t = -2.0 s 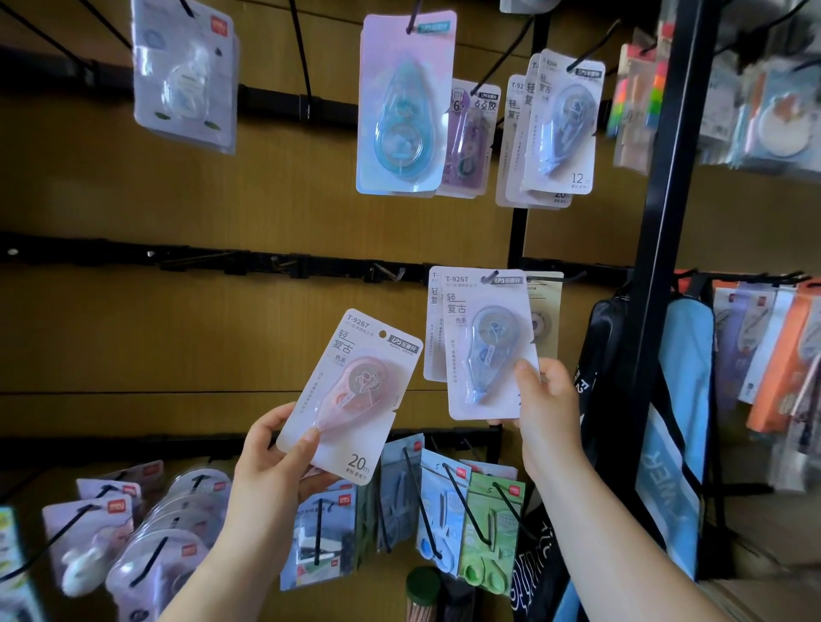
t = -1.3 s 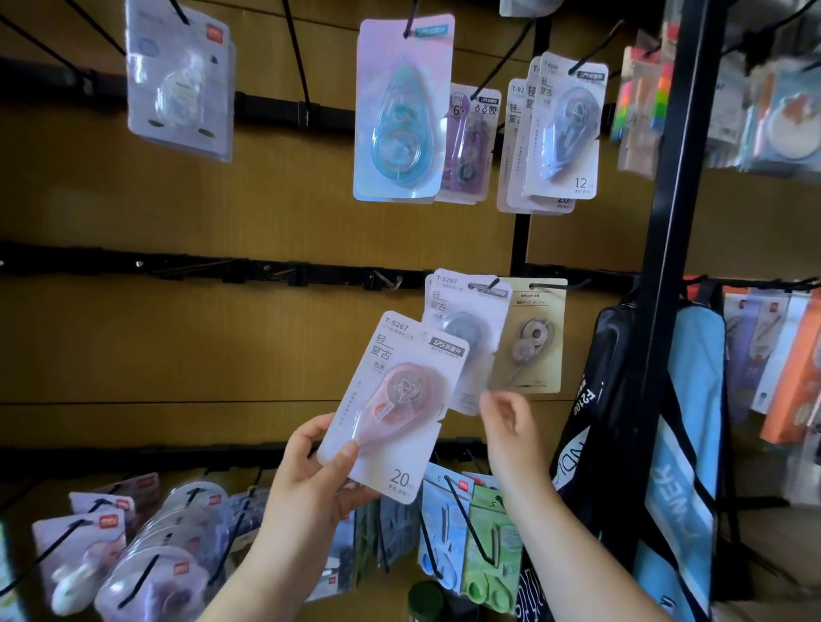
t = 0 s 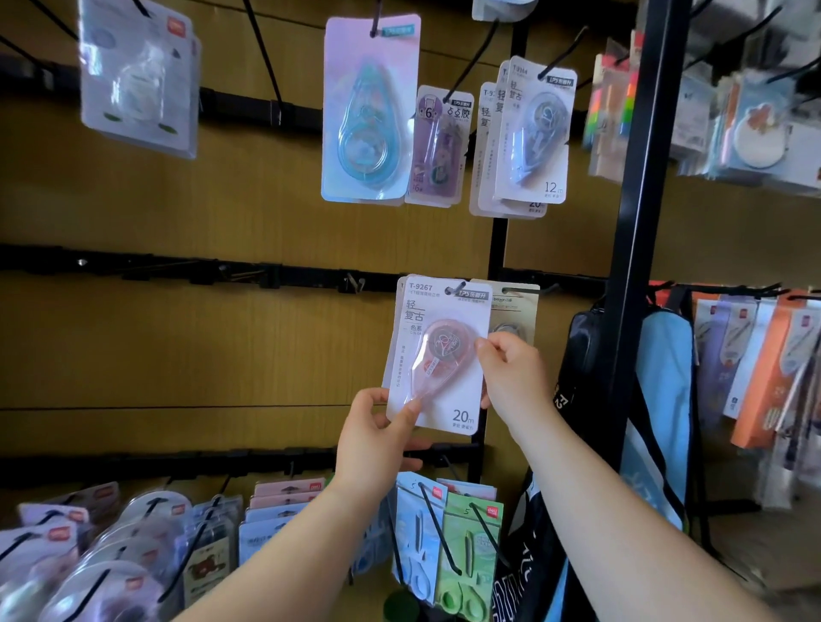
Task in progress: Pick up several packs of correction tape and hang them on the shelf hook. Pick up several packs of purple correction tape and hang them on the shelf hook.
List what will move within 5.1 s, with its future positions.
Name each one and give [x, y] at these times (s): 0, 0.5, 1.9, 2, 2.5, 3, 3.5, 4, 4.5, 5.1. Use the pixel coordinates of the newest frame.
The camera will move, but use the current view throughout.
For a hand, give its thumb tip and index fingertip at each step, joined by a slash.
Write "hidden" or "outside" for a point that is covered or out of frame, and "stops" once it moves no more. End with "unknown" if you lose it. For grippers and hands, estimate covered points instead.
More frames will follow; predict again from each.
left hand: [418, 390]/[402, 389] [406, 393]/[393, 394] outside outside outside outside outside outside outside outside
right hand: [480, 336]/[472, 354] [473, 351]/[470, 368] outside outside outside outside outside outside outside outside

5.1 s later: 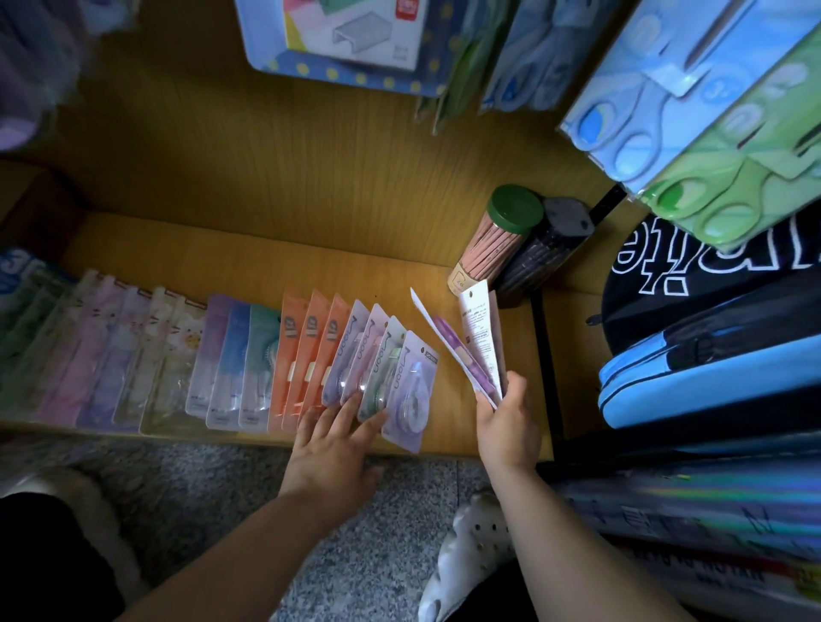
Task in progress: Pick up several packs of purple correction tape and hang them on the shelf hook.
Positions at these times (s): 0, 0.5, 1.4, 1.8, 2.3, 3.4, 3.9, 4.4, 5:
purple correction tape on pink card: [495, 340] [510, 322] hidden hidden hidden hidden hidden hidden hidden
purple correction tape on pink card: [455, 349] [416, 407] hidden hidden hidden hidden hidden hidden hidden
left hand: [384, 450]/[388, 385] [446, 393]/[431, 333] unknown
right hand: [485, 390]/[506, 372] [461, 487]/[506, 400] unknown

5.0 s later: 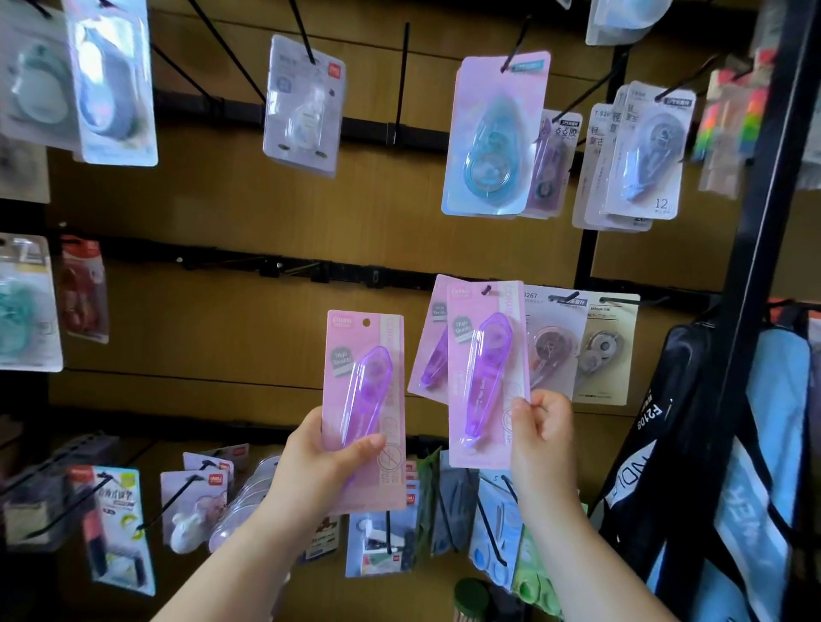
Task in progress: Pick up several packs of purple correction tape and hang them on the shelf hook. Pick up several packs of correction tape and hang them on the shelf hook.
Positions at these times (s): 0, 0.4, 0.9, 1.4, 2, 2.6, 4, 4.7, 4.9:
purple correction tape on pink card: [488, 375] [473, 362] [458, 342] [458, 342] [458, 342] [458, 342] hidden hidden hidden
purple correction tape on pink card: [364, 408] [367, 405] [355, 401] [412, 393] [484, 374] [477, 369] [455, 349] stops
left hand: [384, 427]/[366, 413] [381, 428]/[367, 418] [373, 425]/[358, 415] [428, 442]/[406, 417] [373, 414]/[380, 424] [369, 432]/[375, 442] [355, 564]/[369, 559] outside outside
right hand: [517, 393]/[517, 395] [507, 377]/[509, 379] [461, 395]/[468, 379] [428, 410]/[429, 432] [506, 387]/[509, 409] [502, 377]/[499, 387] [460, 521]/[451, 509] outside outside

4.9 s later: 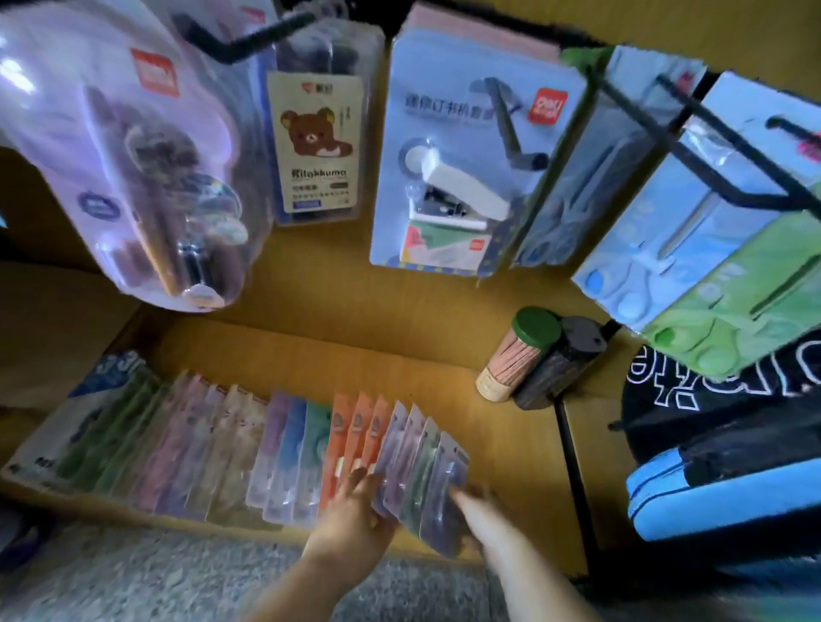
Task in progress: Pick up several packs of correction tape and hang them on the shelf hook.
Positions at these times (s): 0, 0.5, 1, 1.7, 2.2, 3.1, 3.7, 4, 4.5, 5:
blue-violet Moon correction tape pack: [444, 494] [434, 477] [431, 472] [440, 469] [430, 456] hidden hidden hidden hidden hidden
green Moon correction tape pack: [419, 475] [417, 462] [419, 457] [427, 460] [416, 452] hidden hidden hidden hidden hidden
lavender Moon correction tape pack: [389, 451] [391, 444] [396, 436] [400, 446] [382, 441] hidden hidden hidden hidden hidden
left hand: [398, 497]/[389, 451] [413, 489]/[376, 427] [431, 480]/[385, 436] [451, 495]/[401, 443] [432, 487]/[392, 441] unknown
right hand: [443, 480]/[452, 487] [425, 466]/[440, 466] [427, 468]/[419, 467] [438, 451]/[405, 472] [422, 434]/[409, 445] outside unknown

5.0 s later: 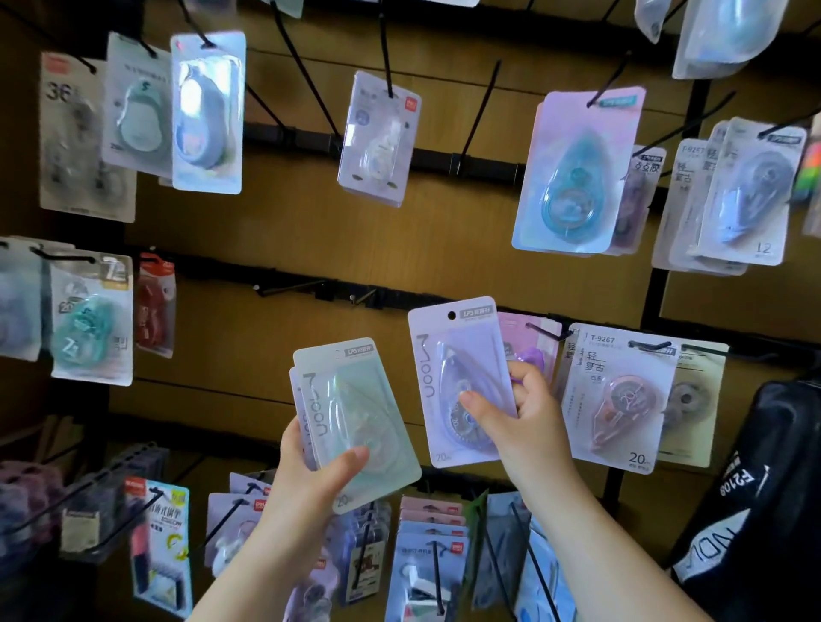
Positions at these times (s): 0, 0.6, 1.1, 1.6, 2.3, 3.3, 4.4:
blue-violet Moon correction tape pack: [463, 382] [452, 374] [445, 352] [451, 350] [451, 350] [451, 350] hidden
green Moon correction tape pack: [358, 423] [349, 427] [342, 423] [387, 424] [423, 422] [460, 379] [407, 369]
lavender Moon correction tape pack: [301, 417] [298, 416] [295, 410] [321, 408] [332, 414] [309, 415] [313, 418]
left hand: [385, 445]/[335, 394] [381, 453]/[332, 387] [367, 488]/[338, 391] [403, 486]/[355, 383] [423, 488]/[365, 390] [375, 471]/[338, 394] [392, 504]/[349, 398]
right hand: [455, 387]/[484, 368] [453, 371]/[477, 355] [447, 354]/[461, 340] [415, 427]/[417, 424] [460, 413]/[448, 427] [510, 385]/[500, 387] [432, 406]/[434, 418]

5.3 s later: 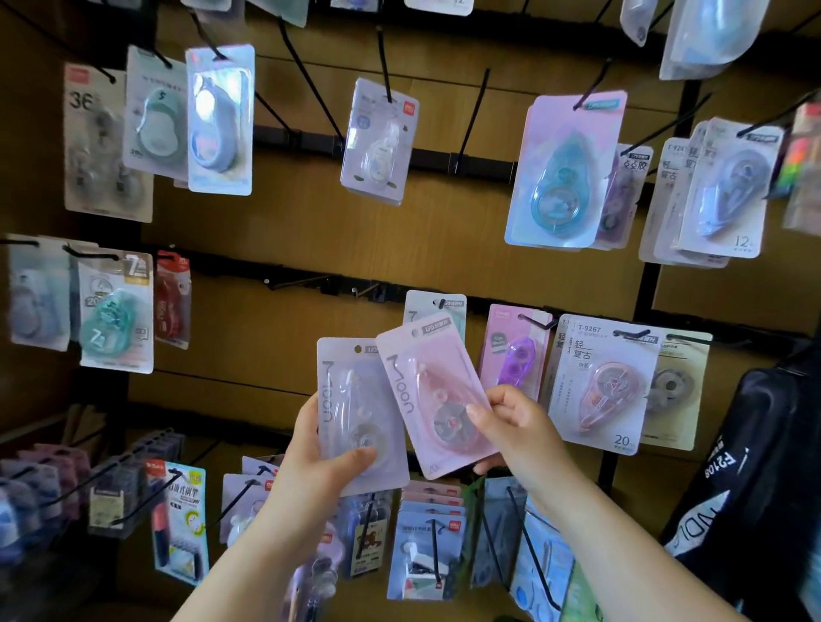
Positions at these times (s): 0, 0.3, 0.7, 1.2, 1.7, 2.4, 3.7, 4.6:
pink Moon correction tape pack: [437, 395] [457, 371] [453, 358] [450, 359] [441, 347] [435, 295] [435, 295] hidden
lavender Moon correction tape pack: [359, 415] [358, 417] [353, 420] [351, 420] [353, 410] [422, 377] [442, 367] [431, 350]
left hand: [377, 446]/[347, 384] [376, 452]/[345, 385] [373, 455]/[342, 389] [370, 456]/[340, 388] [368, 452]/[341, 384] [419, 412]/[403, 392] [414, 405]/[418, 411] [407, 380]/[410, 383]
right hand: [461, 401]/[464, 405] [481, 381]/[481, 386] [481, 368]/[481, 373] [474, 368]/[477, 372] [455, 369]/[476, 362] [449, 369]/[453, 389] [472, 354]/[473, 372] [459, 346]/[455, 355]

